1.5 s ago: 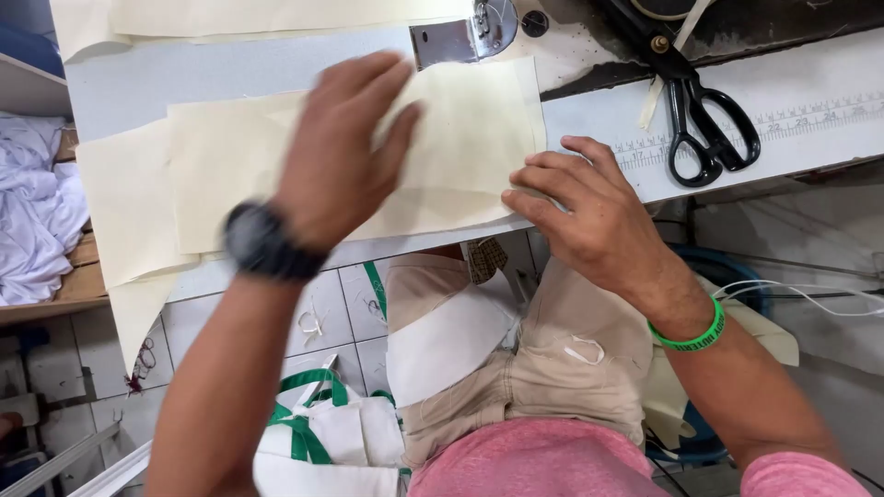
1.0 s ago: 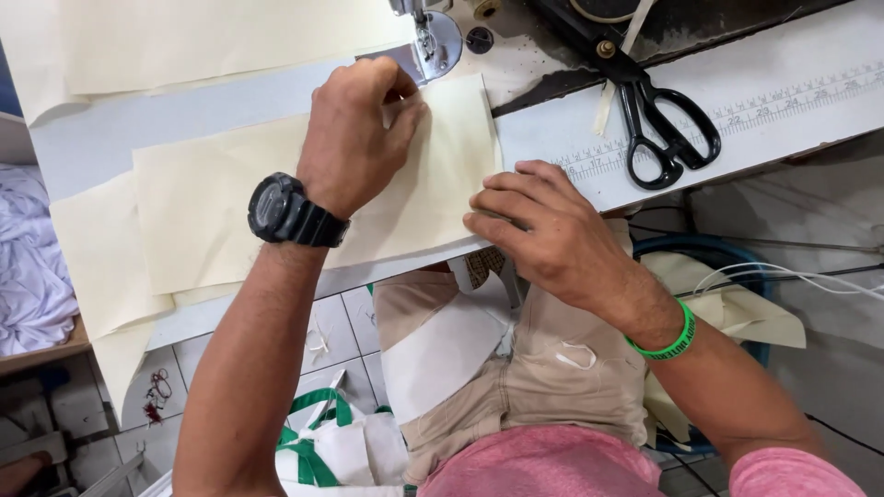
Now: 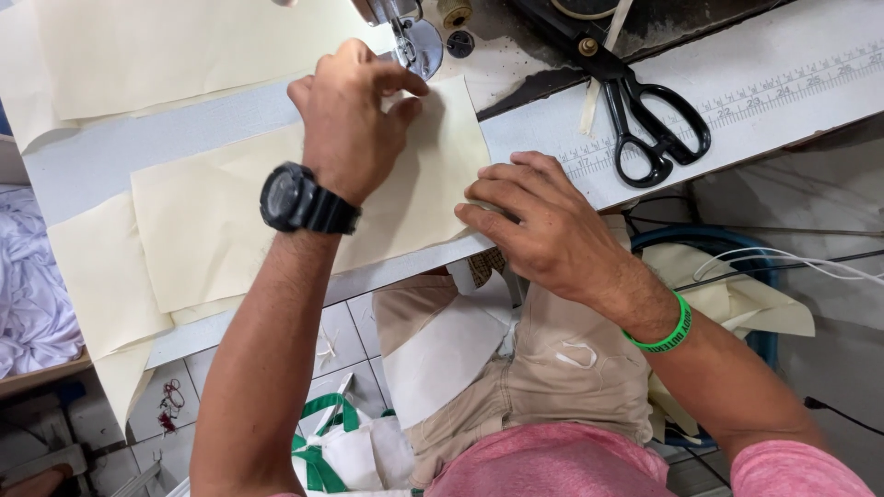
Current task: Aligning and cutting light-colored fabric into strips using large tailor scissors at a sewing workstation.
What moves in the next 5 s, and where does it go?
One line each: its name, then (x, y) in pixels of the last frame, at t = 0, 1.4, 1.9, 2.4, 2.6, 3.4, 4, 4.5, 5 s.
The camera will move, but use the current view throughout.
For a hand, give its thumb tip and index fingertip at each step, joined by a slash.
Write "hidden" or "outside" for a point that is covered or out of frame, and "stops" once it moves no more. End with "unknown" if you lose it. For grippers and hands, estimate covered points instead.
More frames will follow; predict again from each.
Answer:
cream fabric strip: (256, 207) (240, 198) (248, 194) (239, 188) (245, 182) stops
left hand: (419, 102)/(420, 93) (436, 120)/(391, 79) (441, 122)/(395, 74) (442, 114)/(395, 60) (424, 117)/(392, 84) (434, 181)/(424, 178) (421, 177)/(417, 181) (415, 178)/(411, 180) (432, 177)/(430, 176)

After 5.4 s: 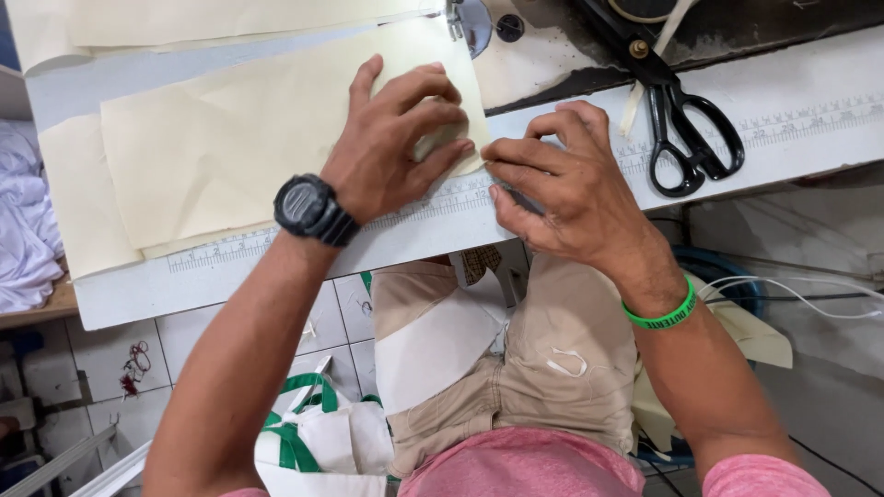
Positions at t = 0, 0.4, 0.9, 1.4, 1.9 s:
cream fabric strip: (276, 138) (275, 120) (269, 105) (254, 78) (233, 58)
left hand: (470, 143)/(461, 124) (464, 145)/(464, 123) (460, 129)/(461, 107) (453, 99)/(452, 75) (452, 65)/(445, 41)
right hand: (489, 181)/(487, 164) (486, 185)/(480, 161) (486, 169)/(480, 142) (479, 142)/(475, 110) (469, 125)/(477, 84)

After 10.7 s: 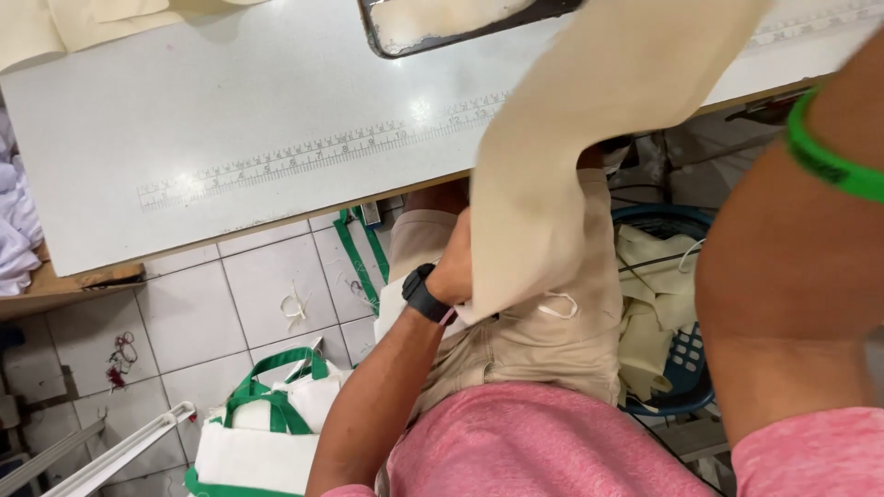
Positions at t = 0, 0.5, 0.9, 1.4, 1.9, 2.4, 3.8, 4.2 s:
cream fabric strip: (580, 104) (432, 121) (303, 153) (365, 154) (334, 108) (353, 121) (322, 84) (331, 82)
left hand: (474, 244)/(520, 196) (243, 272)/(243, 262) unknown

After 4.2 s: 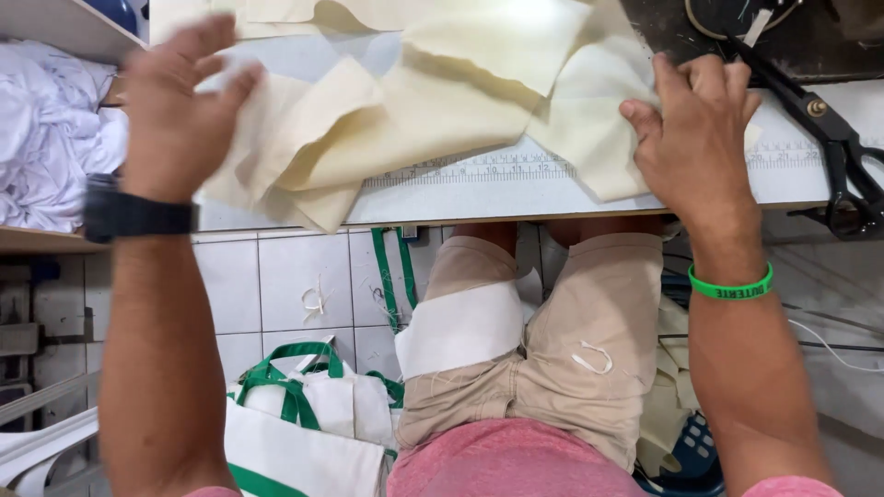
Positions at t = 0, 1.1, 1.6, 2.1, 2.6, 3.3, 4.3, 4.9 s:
cream fabric strip: (435, 110) hidden hidden (413, 139) (402, 130) (383, 126) (320, 150) (309, 164)

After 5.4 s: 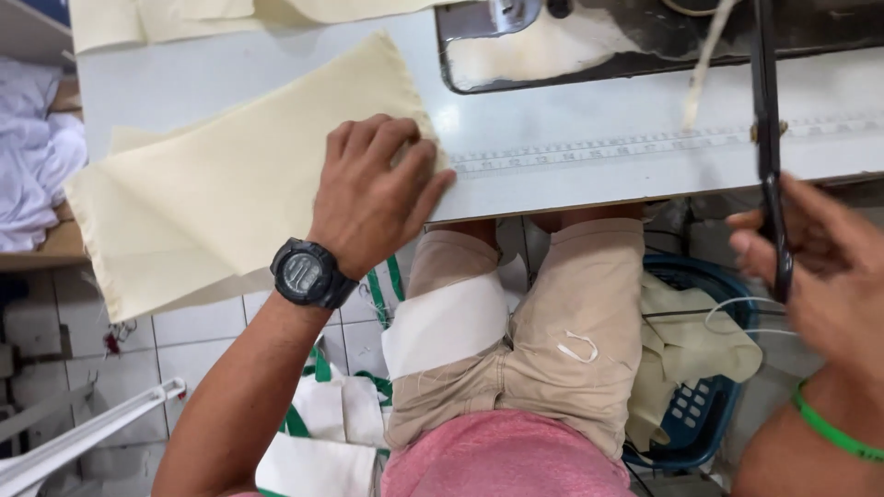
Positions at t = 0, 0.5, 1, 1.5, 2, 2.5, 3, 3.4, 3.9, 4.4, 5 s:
cream fabric strip: (256, 186) (259, 187) (280, 181) (284, 181) (283, 181) (280, 183) (284, 181) (284, 181) (285, 181) (285, 180) (275, 188)
large black tailor scissors: (768, 145) (580, 302) (534, 305) (528, 295) (531, 303) (525, 286) (523, 272) (523, 271) (517, 255) (514, 243) (526, 261)
left hand: (452, 174)/(426, 156) (422, 214)/(434, 203) (448, 198)/(454, 190) (443, 194)/(458, 190) (441, 195)/(456, 191) (447, 199)/(460, 193) (452, 201)/(462, 195) (451, 202)/(463, 194) (451, 203)/(464, 197) (450, 202)/(462, 193) (450, 169)/(436, 117)
right hand: (739, 245)/(779, 166) (612, 378)/(608, 332) (547, 389)/(556, 349) (519, 379)/(546, 331) (523, 390)/(553, 345) (520, 369)/(546, 332) (515, 357)/(542, 315) (513, 361)/(542, 319) (517, 337)/(544, 304) (509, 331)/(539, 296) (537, 346)/(555, 309)

